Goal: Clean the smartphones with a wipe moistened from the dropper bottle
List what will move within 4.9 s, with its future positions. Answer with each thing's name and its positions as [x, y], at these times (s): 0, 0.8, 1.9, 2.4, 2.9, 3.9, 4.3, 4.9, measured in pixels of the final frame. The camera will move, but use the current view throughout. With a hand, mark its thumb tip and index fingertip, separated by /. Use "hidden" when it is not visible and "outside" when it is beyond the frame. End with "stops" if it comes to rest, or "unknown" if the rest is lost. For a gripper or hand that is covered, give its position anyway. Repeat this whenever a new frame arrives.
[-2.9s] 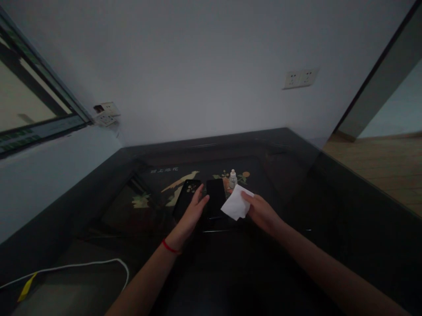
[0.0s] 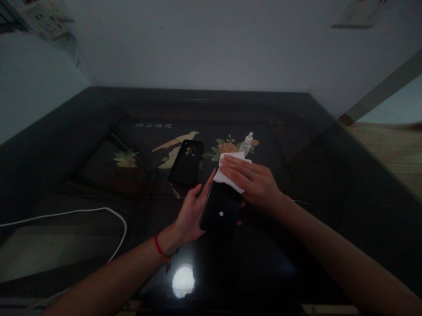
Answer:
dark blue smartphone: [223, 202] [223, 197] [223, 198] [224, 197] [222, 196] [220, 192] [218, 193] [220, 197]
folded white wipe: [231, 171] [242, 163] [235, 169] [219, 204] [233, 174] [237, 199] [236, 221] [251, 169]
right hand: [230, 182]/[216, 173] [244, 179]/[226, 168] [233, 184]/[222, 171] [226, 209]/[213, 192] [229, 201]/[218, 185] [237, 231]/[221, 213] [244, 221]/[228, 207] [248, 195]/[237, 177]

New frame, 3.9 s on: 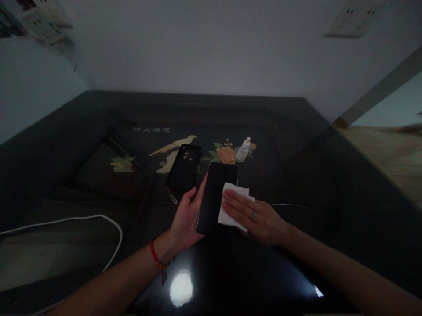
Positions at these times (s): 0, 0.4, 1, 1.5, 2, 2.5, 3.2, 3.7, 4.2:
dark blue smartphone: [218, 198] [216, 200] [218, 204] [221, 204] [220, 206] [223, 206] [220, 206] [217, 199] [216, 199]
folded white wipe: [235, 206] [234, 228] [248, 176] [247, 172] [234, 192] [226, 208] [227, 181] [244, 189] [244, 182]
right hand: [235, 239]/[219, 221] [242, 229]/[225, 214] [246, 202]/[234, 184] [240, 203]/[228, 185] [237, 210]/[222, 194] [233, 217]/[218, 201] [230, 199]/[216, 182] [244, 210]/[229, 192] [240, 218]/[225, 202]

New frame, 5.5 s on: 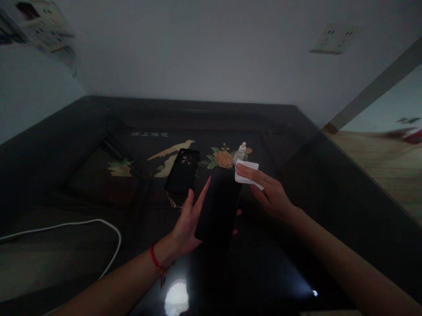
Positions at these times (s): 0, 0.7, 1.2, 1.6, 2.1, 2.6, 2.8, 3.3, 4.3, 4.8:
dark blue smartphone: [218, 206] [220, 204] [218, 203] [216, 202] [216, 208] [217, 207] [215, 208] [219, 206] [220, 207] [209, 203]
folded white wipe: [247, 174] [225, 172] [205, 242] [227, 246] [238, 209] [231, 237] [246, 184] [224, 243] [229, 174] [244, 188]
right hand: [250, 185]/[235, 171] [222, 200]/[210, 185] [212, 260]/[195, 236] [234, 262]/[215, 252] [243, 230]/[227, 209] [242, 235]/[223, 221] [244, 213]/[230, 194] [236, 238]/[217, 225] [227, 198]/[215, 184] [251, 185]/[241, 190]

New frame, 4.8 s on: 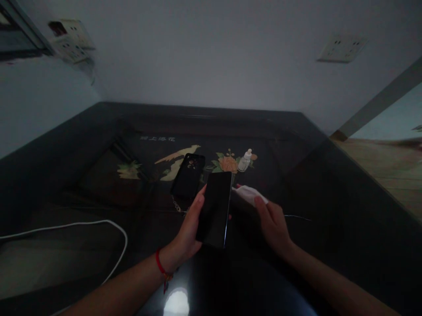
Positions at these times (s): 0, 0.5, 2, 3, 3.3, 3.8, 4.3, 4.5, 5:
dark blue smartphone: [215, 209] [214, 218] [216, 220] [217, 222] [218, 221] [218, 224] [216, 216] [219, 222] [217, 223]
folded white wipe: [251, 195] [243, 186] [257, 186] [236, 186] [233, 189] [211, 189] [244, 211] [235, 183] [245, 204]
left hand: [205, 196]/[211, 185] [206, 198]/[232, 208] [196, 193]/[224, 190] [196, 196]/[223, 196] [195, 196]/[222, 195] [196, 197]/[213, 192] [197, 193]/[221, 191] [197, 195]/[226, 196] [196, 195]/[227, 196]
right hand: [257, 192]/[247, 197] [246, 191]/[231, 184] [254, 204]/[241, 188] [236, 210]/[224, 191] [229, 221]/[217, 201] [210, 208]/[203, 190] [245, 229]/[232, 210] [237, 202]/[224, 187] [248, 223]/[235, 203]

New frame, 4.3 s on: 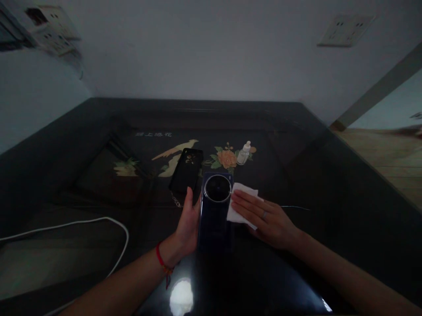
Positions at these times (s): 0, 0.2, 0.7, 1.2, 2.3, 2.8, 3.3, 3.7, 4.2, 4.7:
folded white wipe: [243, 205] [234, 176] [244, 197] [207, 202] [231, 238] [229, 248] [209, 231] [206, 262] [234, 231] [217, 181]
left hand: [195, 188]/[220, 186] [196, 190]/[225, 190] [194, 190]/[226, 190] [194, 191]/[223, 193] [193, 187]/[225, 187] [195, 189]/[224, 187] [196, 189]/[233, 197] [190, 185]/[223, 184] [194, 187]/[228, 189] [199, 191]/[229, 195]
right hand: [244, 222]/[231, 204] [235, 196]/[222, 181] [247, 216]/[234, 197] [212, 231]/[200, 213] [241, 247]/[224, 233] [240, 256]/[221, 237] [219, 251]/[202, 230] [218, 260]/[200, 248] [244, 242]/[226, 225] [223, 196]/[209, 186]

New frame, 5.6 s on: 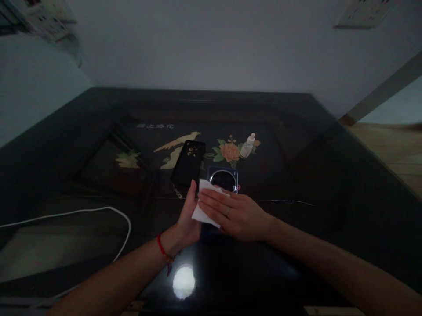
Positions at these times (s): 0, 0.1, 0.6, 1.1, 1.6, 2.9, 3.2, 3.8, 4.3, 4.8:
folded white wipe: [209, 203] [223, 208] [217, 190] [230, 195] [234, 172] [228, 201] [212, 189] [222, 180] [233, 199] [255, 169]
right hand: [216, 222]/[202, 203] [230, 232]/[215, 211] [223, 205]/[210, 187] [234, 212]/[222, 192] [235, 187]/[223, 172] [232, 219]/[219, 199] [217, 207]/[206, 190] [227, 194]/[214, 178] [240, 211]/[226, 191] [261, 178]/[251, 166]

